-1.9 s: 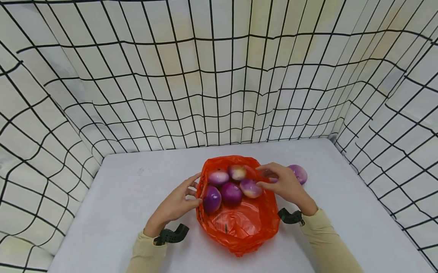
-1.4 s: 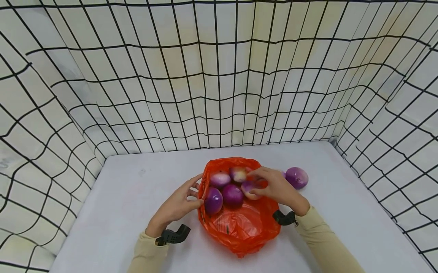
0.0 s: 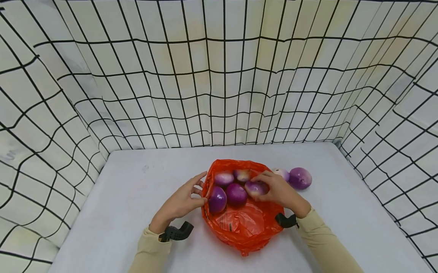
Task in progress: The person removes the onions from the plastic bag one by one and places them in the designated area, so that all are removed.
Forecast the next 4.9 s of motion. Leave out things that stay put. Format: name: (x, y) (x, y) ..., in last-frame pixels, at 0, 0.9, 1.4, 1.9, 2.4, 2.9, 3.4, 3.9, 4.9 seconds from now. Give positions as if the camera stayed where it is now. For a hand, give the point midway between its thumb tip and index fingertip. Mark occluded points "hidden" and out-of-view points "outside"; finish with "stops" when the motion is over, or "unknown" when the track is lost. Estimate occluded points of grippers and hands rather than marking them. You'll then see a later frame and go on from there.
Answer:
cream and purple onion: (256, 189) (256, 189) (256, 190) (257, 190) (260, 188) (268, 186) (276, 184) (284, 182) (292, 188)
right hand: (244, 189) (247, 189) (249, 188) (251, 187) (255, 185) (263, 181) (271, 180) (279, 178) (287, 186)

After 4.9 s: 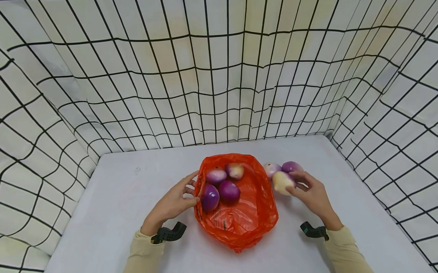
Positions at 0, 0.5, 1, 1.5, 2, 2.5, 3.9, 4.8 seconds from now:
cream and purple onion: (283, 183) (281, 190) (280, 192) stops
right hand: (279, 181) (273, 191) (272, 193) (271, 193) (270, 187) (252, 178) (222, 188) (220, 192)

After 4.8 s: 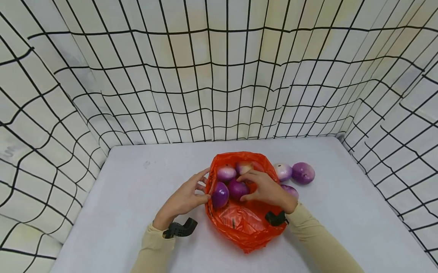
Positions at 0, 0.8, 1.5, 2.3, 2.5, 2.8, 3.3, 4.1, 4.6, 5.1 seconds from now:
dark magenta onion: (238, 190) (238, 190) (242, 190) (247, 184) (248, 181) (254, 178) (264, 171) (281, 169) (293, 171) (303, 176)
right hand: (230, 190) (230, 190) (233, 189) (239, 184) (242, 182) (248, 179) (259, 172) (276, 170) (287, 170) (296, 176)

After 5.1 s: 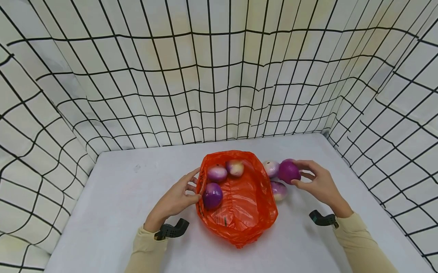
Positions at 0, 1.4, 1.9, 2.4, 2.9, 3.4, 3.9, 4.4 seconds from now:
dark magenta onion: (289, 171) (297, 187) (295, 187) stops
right hand: (283, 172) (291, 187) (289, 187) (291, 183) (284, 178) (270, 174) (253, 174) (233, 178)

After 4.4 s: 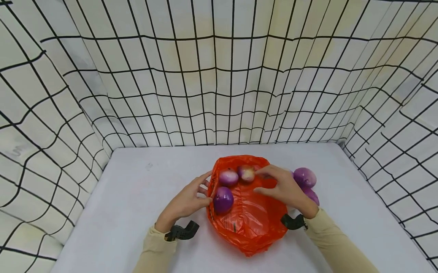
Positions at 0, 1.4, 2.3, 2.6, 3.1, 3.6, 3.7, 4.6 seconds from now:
glossy violet onion: (223, 200) (223, 200) (223, 200) (223, 200) (222, 201) (223, 201) (224, 200) (233, 194)
right hand: (246, 183) (218, 198) (214, 199) (214, 200) (213, 201) (215, 200) (216, 200) (226, 195)

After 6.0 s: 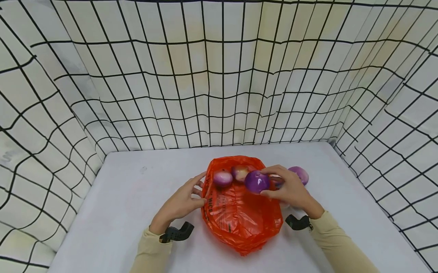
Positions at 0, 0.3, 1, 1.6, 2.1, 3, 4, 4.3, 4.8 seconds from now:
glossy violet onion: (257, 182) (264, 180) (282, 172) (298, 169) (309, 169) (318, 170) (318, 179) stops
right hand: (252, 183) (259, 181) (278, 173) (293, 170) (304, 170) (315, 172) (314, 179) stops

